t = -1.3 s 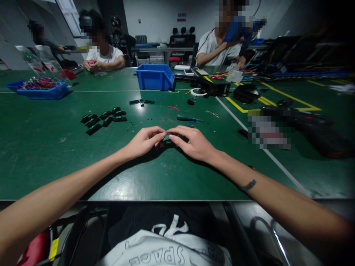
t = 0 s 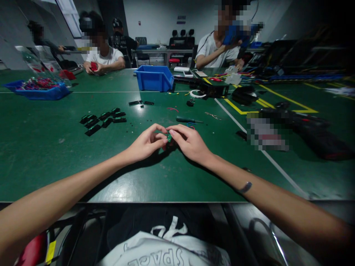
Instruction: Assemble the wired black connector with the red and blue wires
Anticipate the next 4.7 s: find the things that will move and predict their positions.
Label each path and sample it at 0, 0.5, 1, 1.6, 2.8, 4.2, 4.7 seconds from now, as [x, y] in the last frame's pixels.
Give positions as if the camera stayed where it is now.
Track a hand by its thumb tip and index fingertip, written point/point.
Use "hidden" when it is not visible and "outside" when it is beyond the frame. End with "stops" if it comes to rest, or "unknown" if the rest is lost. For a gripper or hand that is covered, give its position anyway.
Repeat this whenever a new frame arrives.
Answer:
black connector with green circuit board: [169, 139] [167, 145] [166, 148] [165, 146] [165, 145] stops
left hand: [170, 141]/[166, 134] [169, 150]/[166, 142] [167, 154]/[166, 153] [168, 151]/[164, 151] [168, 151]/[165, 150] [169, 151]/[166, 148] [169, 151]/[160, 149]
right hand: [171, 132]/[164, 132] [169, 139]/[161, 137] [167, 143]/[158, 142] [167, 141]/[157, 140] [165, 141]/[159, 140] [167, 140]/[158, 138] [167, 139]/[158, 136]

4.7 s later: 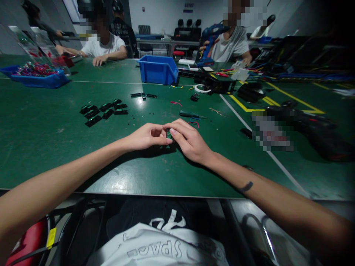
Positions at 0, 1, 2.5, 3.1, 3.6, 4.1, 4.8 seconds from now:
left hand: [173, 144]/[163, 142] [173, 143]/[164, 141] [171, 137]/[163, 144] [172, 140]/[163, 145] [171, 141]/[166, 146] [171, 141]/[169, 145] [172, 138]/[166, 143]

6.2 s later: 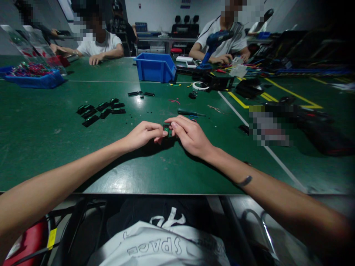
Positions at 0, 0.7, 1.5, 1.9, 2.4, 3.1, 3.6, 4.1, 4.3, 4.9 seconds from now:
black connector with green circuit board: [168, 131] [168, 135] [168, 134] [168, 132] [169, 131] [167, 133] [167, 133] [166, 133] [166, 134] [162, 119]
left hand: [169, 133]/[159, 142] [166, 137]/[157, 144] [167, 135]/[160, 143] [170, 136]/[166, 139] [167, 130]/[164, 139] [166, 127]/[163, 140] [167, 128]/[163, 140] [165, 125]/[164, 138] [166, 127]/[163, 139] [164, 123]/[164, 117]
right hand: [173, 125]/[164, 124] [166, 146]/[161, 129] [166, 145]/[162, 130] [168, 136]/[169, 130] [168, 136]/[169, 131] [167, 138]/[167, 133] [168, 137]/[165, 130] [168, 137]/[164, 130] [167, 138]/[164, 130] [173, 132]/[167, 118]

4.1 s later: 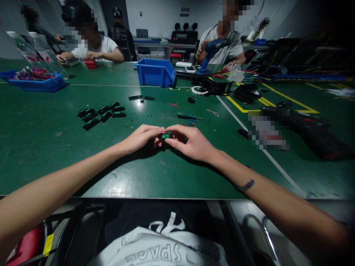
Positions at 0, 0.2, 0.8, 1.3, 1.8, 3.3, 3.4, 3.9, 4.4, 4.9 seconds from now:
black connector with green circuit board: [166, 137] [166, 138] [162, 123] [163, 126] [166, 130] [165, 138] stops
left hand: [164, 129]/[163, 141] [166, 131]/[163, 143] [164, 127]/[164, 122] [164, 128]/[164, 123] [165, 130]/[166, 129] [167, 131]/[159, 144] stops
right hand: [167, 141]/[164, 134] [167, 142]/[164, 134] [173, 136]/[167, 122] [172, 137]/[166, 123] [170, 137]/[165, 125] [170, 136]/[166, 138] stops

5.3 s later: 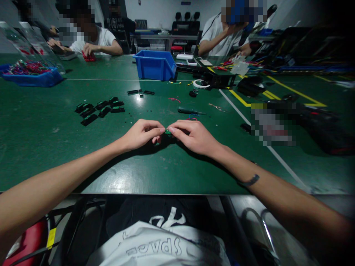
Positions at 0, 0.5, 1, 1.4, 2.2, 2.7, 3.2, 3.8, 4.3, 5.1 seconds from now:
left hand: [166, 130]/[165, 138] [167, 133]/[166, 138] [167, 132]/[165, 140] [166, 133]/[166, 139] [164, 132]/[165, 140] [163, 132]/[166, 139] [165, 130]/[164, 139] [167, 131]/[164, 140] [165, 128]/[158, 140] [165, 141]/[161, 139]
right hand: [171, 130]/[167, 134] [171, 131]/[167, 135] [170, 130]/[168, 136] [171, 131]/[168, 136] [170, 130]/[168, 136] [170, 130]/[168, 136] [170, 131]/[168, 135] [170, 130]/[168, 136] [168, 139]/[167, 136] [173, 131]/[170, 130]

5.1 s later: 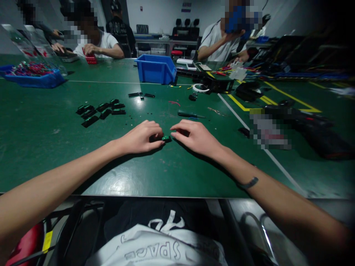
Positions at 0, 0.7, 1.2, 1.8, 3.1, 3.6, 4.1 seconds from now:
green-handled screwdriver: [189, 115] [185, 115] [191, 81] [179, 119] [177, 123] [178, 124] [178, 128]
left hand: [165, 144]/[161, 141] [158, 138]/[168, 134] [172, 145]/[172, 138] [172, 148]/[172, 138] [171, 143]/[172, 139] stops
right hand: [173, 134]/[170, 133] [185, 115]/[180, 109] [187, 86]/[186, 82] [172, 92]/[194, 112] [167, 99]/[186, 114] [165, 101]/[184, 114] [163, 105]/[182, 119]

